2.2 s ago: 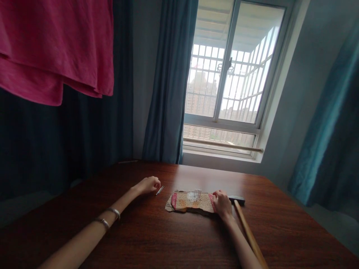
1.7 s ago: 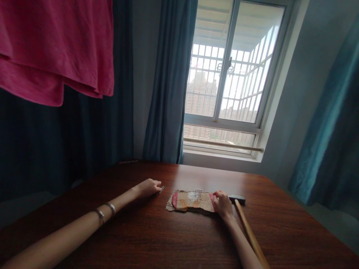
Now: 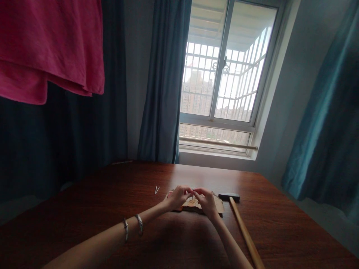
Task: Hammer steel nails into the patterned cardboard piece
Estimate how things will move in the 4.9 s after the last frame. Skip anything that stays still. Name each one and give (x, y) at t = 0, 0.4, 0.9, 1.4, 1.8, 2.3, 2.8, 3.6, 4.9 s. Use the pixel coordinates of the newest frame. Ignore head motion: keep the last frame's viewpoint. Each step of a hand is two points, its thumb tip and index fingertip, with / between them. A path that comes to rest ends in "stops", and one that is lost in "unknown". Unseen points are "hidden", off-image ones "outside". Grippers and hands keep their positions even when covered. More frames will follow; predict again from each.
wooden-handled hammer: (241, 222) (241, 222) (241, 222) (241, 222) (241, 222) (241, 222) (241, 222) hidden (217, 206)
steel nail: (193, 192) (202, 188) (199, 191) stops
left hand: (194, 194)/(193, 196) (189, 178)/(191, 180) (194, 182)/(194, 185) (199, 190)/(197, 189) (199, 190)/(198, 190) stops
right hand: (194, 192)/(192, 192) (204, 185)/(202, 186) (200, 189)/(198, 189) (200, 189)/(198, 190) (199, 192)/(197, 193) (200, 194)/(197, 194) (205, 194)/(203, 192) unknown

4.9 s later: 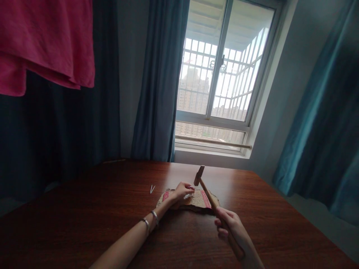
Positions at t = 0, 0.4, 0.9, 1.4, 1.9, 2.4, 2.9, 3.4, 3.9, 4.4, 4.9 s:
wooden-handled hammer: (214, 205) (212, 206) (212, 206) (212, 207) (230, 210) (234, 213) (234, 214) (233, 212) (235, 217) stops
steel nail: (151, 189) (151, 189) (151, 189) (151, 189) (151, 189) (151, 189) (151, 189) (151, 189) (151, 188) (151, 188) (176, 170)
left hand: (194, 191)/(194, 191) (194, 192)/(194, 191) (194, 192)/(194, 192) (194, 192)/(194, 191) (194, 192)/(194, 192) (193, 193)/(194, 193) (193, 194)/(194, 190) (182, 174)/(183, 176) (153, 191)/(148, 190) (151, 190)/(148, 189) (176, 172)/(175, 175)
right hand: (217, 208)/(216, 215) (215, 208)/(215, 216) (216, 208)/(214, 215) (217, 209)/(216, 218) (231, 219)/(229, 213) (237, 223)/(235, 216) (238, 226)/(236, 219) (234, 220)/(235, 216) (207, 190)/(206, 188) (207, 191)/(205, 190) (192, 192)/(187, 187)

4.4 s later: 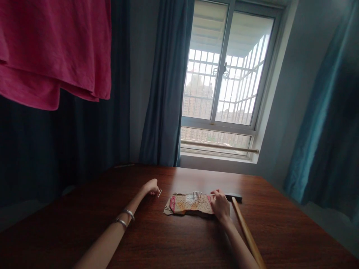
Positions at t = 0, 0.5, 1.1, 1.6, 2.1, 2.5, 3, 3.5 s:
steel nail: (158, 191) (182, 174) (197, 189) (198, 190) (205, 191) (202, 195) stops
left hand: (159, 194)/(156, 193) (183, 176)/(182, 178) (197, 191)/(197, 194) (198, 191)/(198, 194) (188, 183)/(190, 186) (185, 188)/(187, 188) (190, 207)/(190, 191) (198, 199)/(197, 185)
right hand: (213, 195)/(211, 194) (198, 196)/(193, 191) (198, 193)/(196, 189) (199, 193)/(196, 191) (204, 192)/(203, 194) (202, 194)/(201, 195) stops

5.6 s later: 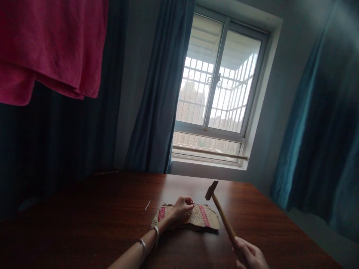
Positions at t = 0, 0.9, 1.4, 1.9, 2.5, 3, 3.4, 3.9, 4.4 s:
wooden-handled hammer: hidden (215, 221) (214, 221) (214, 221) (219, 219) (229, 224) (227, 225) (226, 225) (229, 229)
left hand: (194, 206)/(194, 206) (193, 206)/(195, 206) (193, 206)/(194, 206) (193, 206)/(194, 206) (193, 207)/(194, 207) (196, 208)/(195, 203) (197, 207)/(195, 197) (178, 187)/(177, 190) (148, 204)/(144, 207)

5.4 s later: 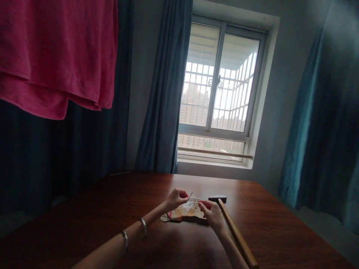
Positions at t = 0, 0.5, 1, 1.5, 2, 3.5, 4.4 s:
wooden-handled hammer: (232, 226) (232, 226) (232, 226) (232, 226) (232, 226) (230, 220) (230, 214)
steel nail: (190, 195) (203, 195) (201, 197) stops
left hand: (188, 199)/(188, 200) (193, 190)/(193, 193) (185, 188)/(187, 191) (189, 190)/(190, 194) (193, 184)/(194, 188) (200, 199)/(201, 199) (199, 200)/(200, 200)
right hand: (201, 202)/(198, 202) (202, 195)/(201, 197) (201, 198)/(200, 199) (201, 199)/(199, 200) (201, 200)/(199, 201) (232, 215)/(232, 212) (231, 220)/(230, 221)

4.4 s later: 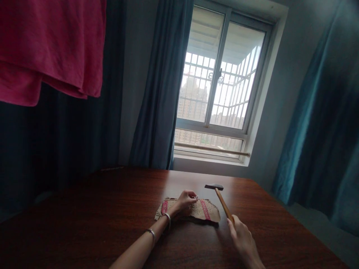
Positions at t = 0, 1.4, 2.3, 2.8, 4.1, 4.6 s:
wooden-handled hammer: (228, 214) (217, 216) (216, 216) (216, 216) (226, 215) (215, 220)
left hand: (196, 199)/(197, 199) (196, 200)/(197, 200) (197, 201)/(197, 200) (197, 201)/(196, 201) (197, 192)/(196, 191) (195, 199)/(192, 209)
right hand: (229, 222)/(228, 222) (218, 215)/(218, 225) (217, 214)/(217, 225) (216, 214)/(217, 225) (224, 217)/(225, 224) (212, 231)/(211, 217)

